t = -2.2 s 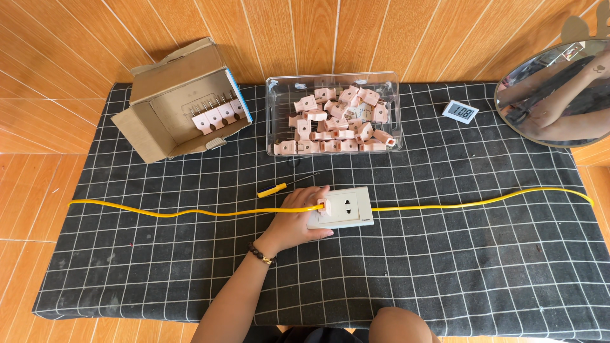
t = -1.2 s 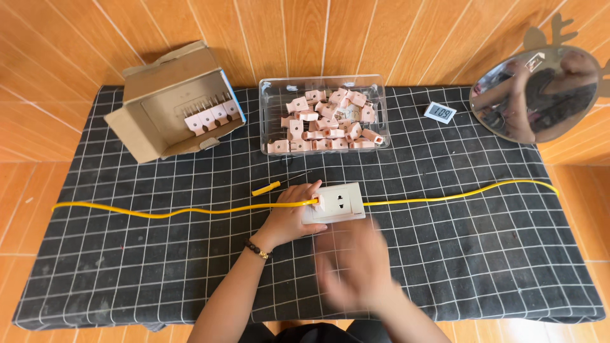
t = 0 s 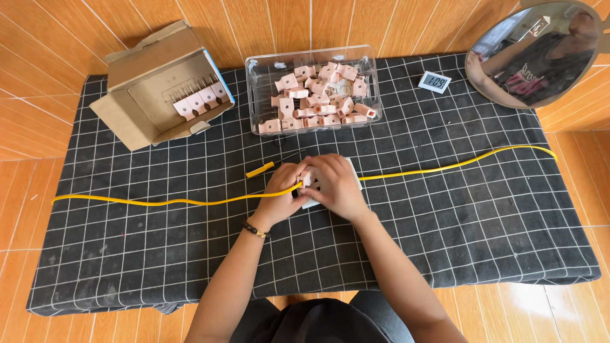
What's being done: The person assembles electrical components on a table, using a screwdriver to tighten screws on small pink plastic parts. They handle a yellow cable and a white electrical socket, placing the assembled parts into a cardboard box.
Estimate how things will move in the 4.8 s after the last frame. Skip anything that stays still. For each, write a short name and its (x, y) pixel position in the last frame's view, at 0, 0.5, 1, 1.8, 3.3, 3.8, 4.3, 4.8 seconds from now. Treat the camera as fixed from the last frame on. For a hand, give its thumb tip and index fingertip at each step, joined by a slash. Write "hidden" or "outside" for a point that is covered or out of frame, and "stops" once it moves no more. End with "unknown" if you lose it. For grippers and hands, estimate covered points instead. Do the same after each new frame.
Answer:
white electrical socket with yellow lead: (332, 179) (328, 184) (325, 185) (421, 156) stops
pink plug body with metal prongs: (306, 179) (301, 173) (295, 172) (304, 179) (331, 162) (333, 160) stops
yellow-handled screwdriver: (270, 166) (270, 166) (270, 166) (270, 166) (269, 166) (276, 166) (288, 175) (291, 177)
yellow cable: (181, 201) (179, 204) (172, 204) (169, 195) (189, 196) stops
left hand: (308, 193)/(309, 162) (308, 181)/(303, 157) (300, 175)/(296, 156) (289, 176)/(298, 175) (263, 180)/(260, 164) (258, 166)/(268, 159) (290, 181)/(286, 173) (292, 180)/(293, 175)
right hand: (298, 192)/(305, 162) (334, 178)/(333, 158) (318, 211)/(314, 167) (344, 157)/(342, 154) (343, 154)/(320, 148) (345, 153)/(325, 145) stops

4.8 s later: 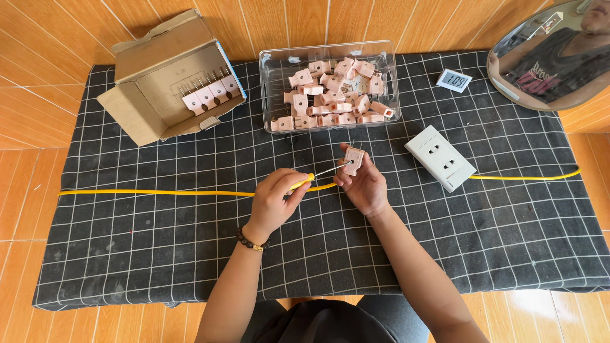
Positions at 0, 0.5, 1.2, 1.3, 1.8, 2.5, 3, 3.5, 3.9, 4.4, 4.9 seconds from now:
left hand: (309, 183)/(310, 177) (305, 181)/(311, 178) (292, 168)/(300, 170) (294, 169)/(302, 175) (301, 179)/(306, 171) (294, 169)/(298, 168) (293, 168)/(300, 174) (304, 179)/(302, 164) (303, 176)/(301, 164) (301, 175)/(301, 161) (304, 176)/(303, 167)
right hand: (365, 153)/(341, 143) (355, 157)/(343, 147) (347, 162)/(342, 149) (348, 160)/(342, 148) (350, 157)/(342, 146) (343, 162)/(338, 150) stops

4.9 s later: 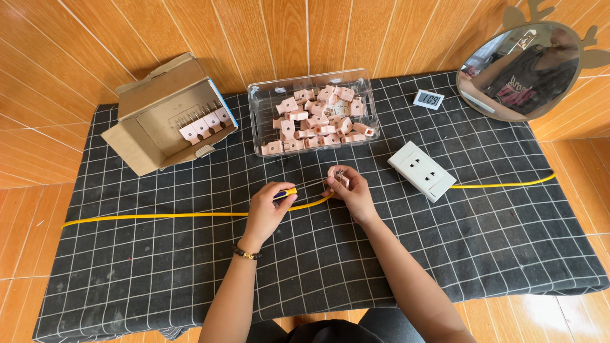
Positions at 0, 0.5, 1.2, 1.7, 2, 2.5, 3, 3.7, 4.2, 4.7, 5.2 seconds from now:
pink plug cover: hidden (346, 178) (347, 176) (362, 168) stops
yellow-handled screwdriver: (291, 191) (291, 192) (300, 200) (304, 202) (304, 202) (304, 201) (303, 201) (303, 200) (301, 199) (299, 197) (296, 197)
left hand: (295, 194)/(294, 185) (294, 195)/(293, 186) (301, 206)/(300, 198) (305, 207)/(307, 199) (305, 207)/(307, 198) (305, 207)/(307, 198) (305, 206)/(307, 197) (305, 205)/(306, 196) (305, 203)/(306, 195) (301, 201)/(303, 193) (300, 201)/(299, 191)
right hand: (328, 178)/(329, 169) (335, 172)/(337, 169) (337, 174)/(340, 170) (350, 168)/(353, 160) (353, 166)/(361, 151) (340, 174)/(339, 168) (329, 185)/(332, 166) (327, 187)/(329, 170) (322, 191)/(323, 181) (329, 179)/(326, 173) (333, 175)/(331, 170)

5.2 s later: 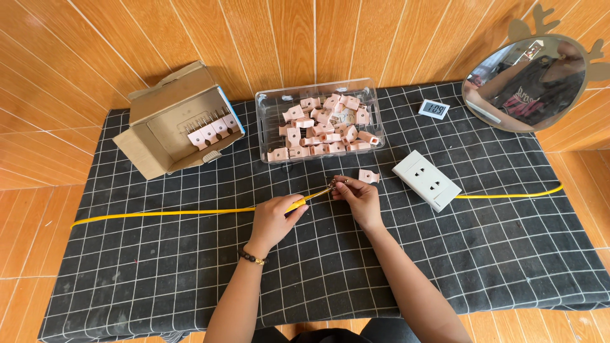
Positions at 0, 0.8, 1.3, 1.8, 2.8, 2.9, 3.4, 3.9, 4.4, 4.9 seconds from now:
left hand: (304, 207)/(303, 197) (301, 202)/(302, 193) (298, 199)/(298, 189) (297, 197)/(297, 190) (293, 193)/(296, 191) (292, 191)/(296, 197) (301, 198)/(301, 189) (298, 198)/(298, 187) (299, 201)/(300, 193) (299, 207)/(300, 198)

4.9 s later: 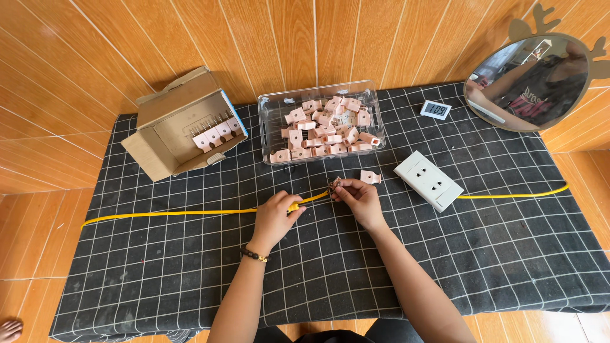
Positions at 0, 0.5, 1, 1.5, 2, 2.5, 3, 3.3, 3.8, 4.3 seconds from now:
left hand: (301, 209)/(301, 200) (299, 210)/(301, 201) (298, 211)/(299, 201) (298, 211)/(300, 201) (299, 212)/(301, 201) (298, 212)/(301, 201) (303, 210)/(297, 201) (296, 203)/(294, 194) (295, 205)/(297, 196) (291, 201)/(292, 193)
right hand: (335, 187)/(334, 183) (336, 187)/(334, 183) (336, 187)/(335, 183) (341, 185)/(342, 179) (331, 190)/(329, 183) (326, 195)/(323, 189) (335, 185)/(333, 185) stops

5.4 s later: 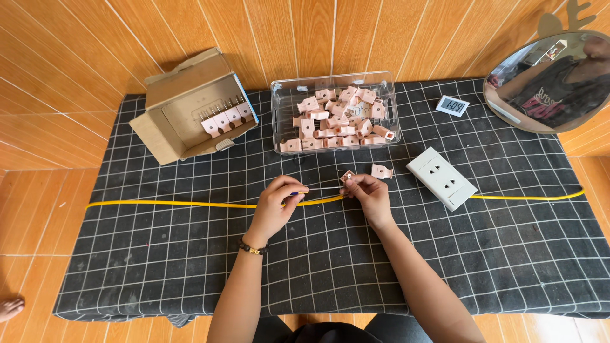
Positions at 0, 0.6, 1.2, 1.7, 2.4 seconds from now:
yellow-handled screwdriver: (300, 193) (303, 192) (304, 193) (309, 202) (311, 196)
left hand: (302, 194)/(308, 191) (303, 188)/(305, 189) (303, 186)/(308, 189) (317, 210)/(313, 201) (313, 200)/(314, 194)
right hand: (344, 181)/(344, 180) (344, 182)/(344, 179) (345, 181)/(345, 179) (346, 180)/(345, 181) (368, 170)/(366, 170)

